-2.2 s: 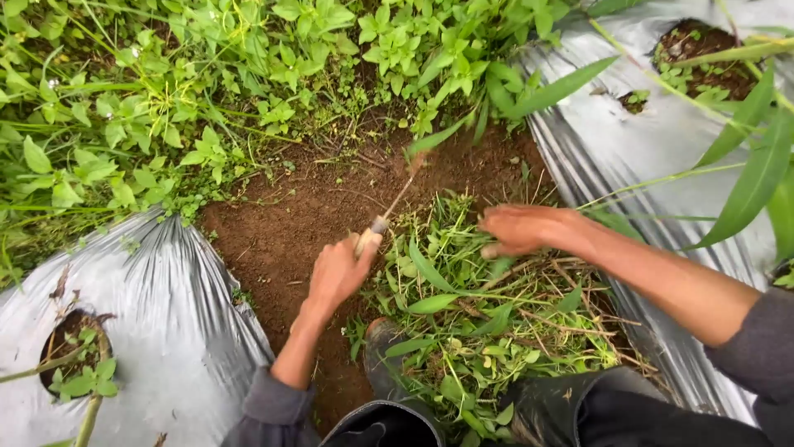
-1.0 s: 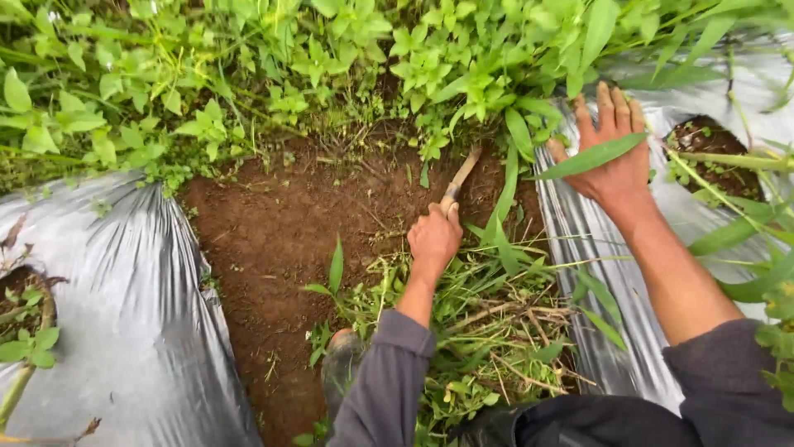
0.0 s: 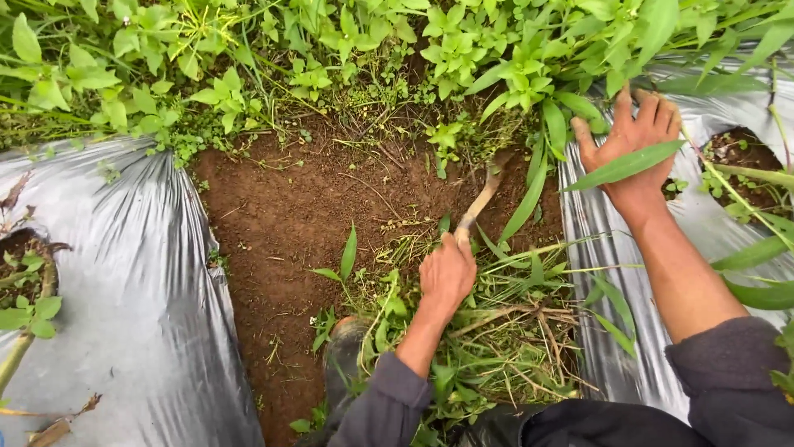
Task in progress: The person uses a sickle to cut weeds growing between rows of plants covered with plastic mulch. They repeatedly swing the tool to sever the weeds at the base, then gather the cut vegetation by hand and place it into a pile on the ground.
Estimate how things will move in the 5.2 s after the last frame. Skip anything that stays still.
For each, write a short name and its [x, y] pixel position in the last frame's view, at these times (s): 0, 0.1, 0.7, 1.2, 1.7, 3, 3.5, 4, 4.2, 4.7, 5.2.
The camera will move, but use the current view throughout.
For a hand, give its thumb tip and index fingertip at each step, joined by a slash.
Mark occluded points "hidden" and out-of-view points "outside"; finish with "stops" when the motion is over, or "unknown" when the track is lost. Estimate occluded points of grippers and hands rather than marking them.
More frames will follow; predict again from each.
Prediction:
sickle with wooden handle: [468, 221] [467, 197] [456, 198] [449, 196] [419, 163] [388, 159] [371, 149] [444, 181] [428, 135] [432, 181] [422, 179]
left hand: [463, 240]/[461, 253] [460, 209]/[458, 217] [456, 220]/[458, 229] [451, 220]/[457, 231] [421, 180]/[440, 205] [392, 171]/[413, 192] [369, 150]/[387, 180] [453, 201]/[461, 220] [426, 144]/[437, 170] [436, 202]/[452, 220] [426, 193]/[448, 216]

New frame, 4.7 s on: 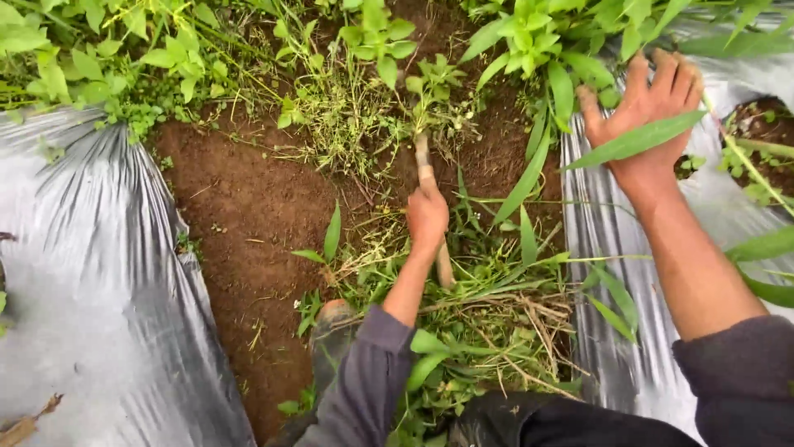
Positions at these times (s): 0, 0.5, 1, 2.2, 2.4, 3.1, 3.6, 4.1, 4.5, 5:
sickle with wooden handle: [423, 159] [412, 157] [377, 127] [406, 78] [416, 156] [472, 155] [452, 176] [437, 205] [412, 98] [323, 196]
long dry brown stick: [490, 302] [490, 302] [490, 302] [490, 302] [490, 302] [490, 302] [490, 302] [490, 302] [435, 368] outside
left hand: [428, 182]/[445, 201] [417, 172]/[440, 197] [386, 141]/[410, 167] [404, 89]/[416, 122] [421, 173]/[443, 197] [473, 178]/[486, 202] [456, 191]/[470, 219] [442, 215]/[468, 239] [417, 138]/[416, 141] [281, 231]/[304, 200]

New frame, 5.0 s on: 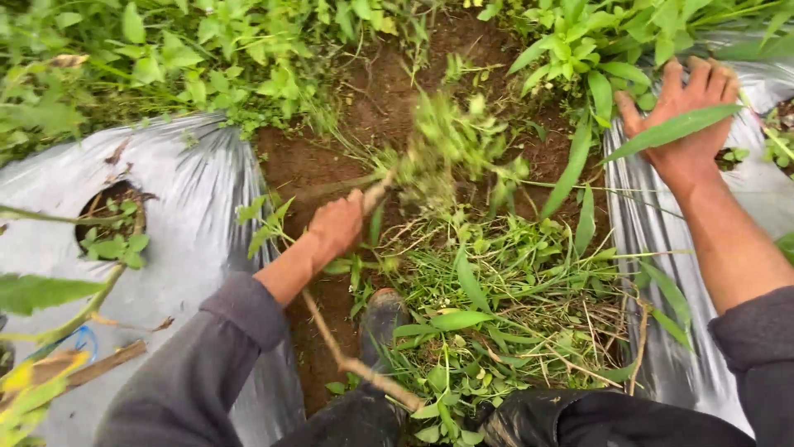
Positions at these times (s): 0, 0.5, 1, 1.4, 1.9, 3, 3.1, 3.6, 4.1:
sickle with wooden handle: [382, 186] [341, 160] [287, 136] [333, 197] [342, 226] [402, 264] [388, 256] [399, 264] [410, 247]
bunch of cut green weeds: [496, 304] [496, 304] [496, 304] [496, 304] [486, 288] [495, 303] [495, 303] [494, 312] [504, 318]
long dry brown stick: [344, 359] [334, 371] [432, 324] [434, 315] [449, 288] stops
left hand: [345, 213]/[366, 189] [319, 215]/[318, 210] [334, 171]/[322, 188] [339, 237]/[332, 224] [350, 259]/[344, 260] [398, 302]/[395, 295] [391, 294]/[386, 287] [387, 310]/[386, 294] [406, 269]/[393, 269]
right hand: [617, 90]/[673, 66] [608, 106]/[650, 60] [376, 304]/[384, 301] [456, 308]/[460, 299] [449, 196]/[446, 144] [452, 194]/[459, 190] [458, 185]/[463, 183] [489, 260]/[478, 251] [481, 284]/[483, 263]

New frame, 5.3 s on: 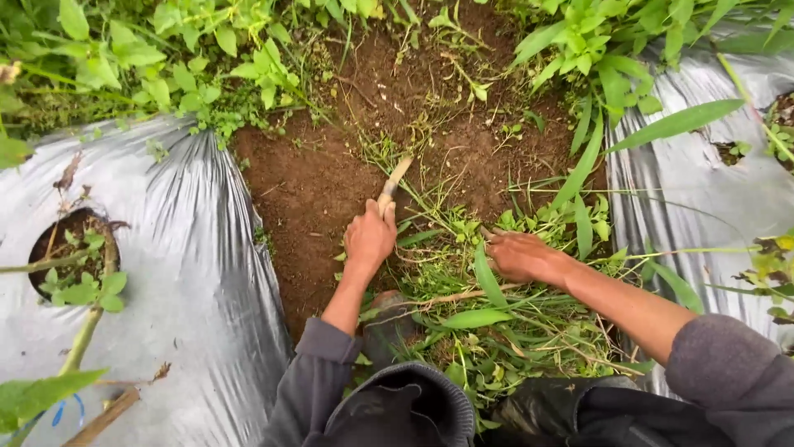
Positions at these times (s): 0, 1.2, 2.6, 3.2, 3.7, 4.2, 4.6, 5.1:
sickle with wooden handle: [390, 189] [322, 185] [383, 42] [383, 157] [420, 196] [457, 194] [431, 119] [449, 226]
left hand: [393, 209]/[383, 218] [325, 224]/[314, 221] [371, 79]/[370, 57] [361, 190]/[368, 176] [397, 233]/[408, 203] [424, 217]/[463, 188] [406, 156]/[425, 115] [432, 255]/[441, 222]
right hand: [490, 264]/[491, 255] [487, 269]/[487, 254] [508, 280]/[523, 251] [493, 288]/[497, 263] [512, 277]/[519, 261] [531, 283]/[534, 265] [531, 266]/[529, 250] [551, 239]/[553, 234]

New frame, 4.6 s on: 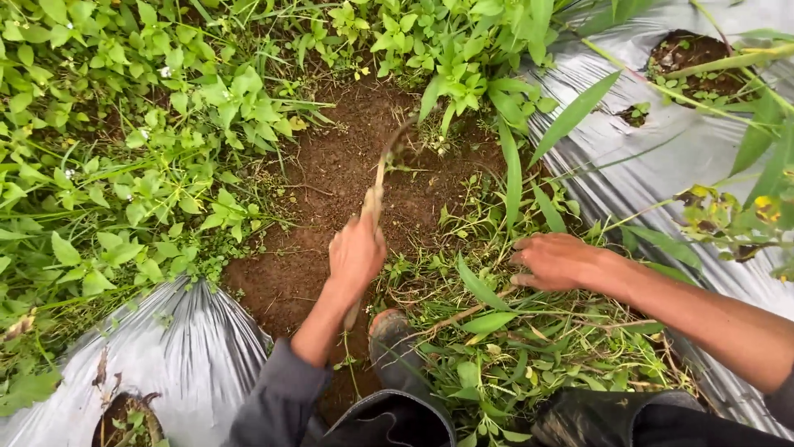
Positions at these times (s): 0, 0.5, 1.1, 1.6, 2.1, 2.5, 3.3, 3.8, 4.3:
sickle with wooden handle: [376, 195] [433, 275] [452, 284] [454, 291] [373, 212] [411, 271] [429, 236] [437, 204] [420, 224]
left hand: [368, 234]/[370, 193] [428, 308]/[425, 274] [435, 327]/[446, 285] [432, 328]/[441, 291] [375, 250]/[369, 217] [417, 307]/[406, 274] [425, 249]/[413, 257] [438, 214]/[423, 225] [420, 234]/[411, 246]
right hand: [518, 283]/[514, 266] [524, 252]/[527, 244] [507, 249]/[514, 219] [498, 255]/[502, 243] [498, 291]/[508, 290] [474, 240]/[481, 235] [474, 262]/[486, 233] [471, 260]/[481, 228] [470, 260]/[480, 227]

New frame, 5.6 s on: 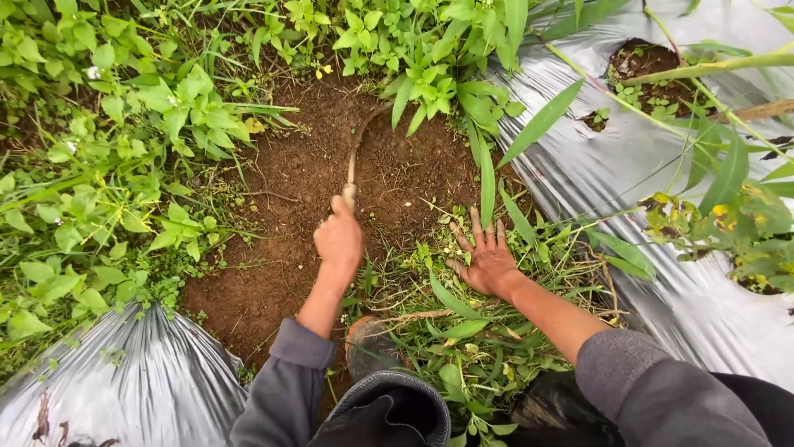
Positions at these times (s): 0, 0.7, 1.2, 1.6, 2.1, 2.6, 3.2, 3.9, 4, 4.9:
sickle with wooden handle: [350, 190] [351, 173] [400, 282] [388, 274] [354, 271] [245, 302] [314, 308] [275, 271] [287, 285] [278, 278]
bunch of cut green weeds: [484, 310] [482, 313] [488, 326] [486, 310] [470, 318] [470, 318] [473, 310] stops
left hand: [348, 211]/[345, 213] [363, 210]/[344, 185] [391, 311]/[395, 295] [387, 305]/[390, 290] [363, 302]/[349, 298] [273, 330]/[257, 328] [321, 334]/[321, 339] [285, 288]/[301, 298] [299, 312]/[314, 318] [284, 293]/[304, 313]
right hand: [445, 260]/[452, 226] [445, 263]/[453, 228] [447, 233]/[453, 198] [419, 254]/[419, 244] [431, 179]/[453, 166] [433, 235]/[443, 234] [415, 263]/[421, 256] [419, 265]/[423, 256] [418, 266]/[422, 256] [411, 268]/[427, 261]

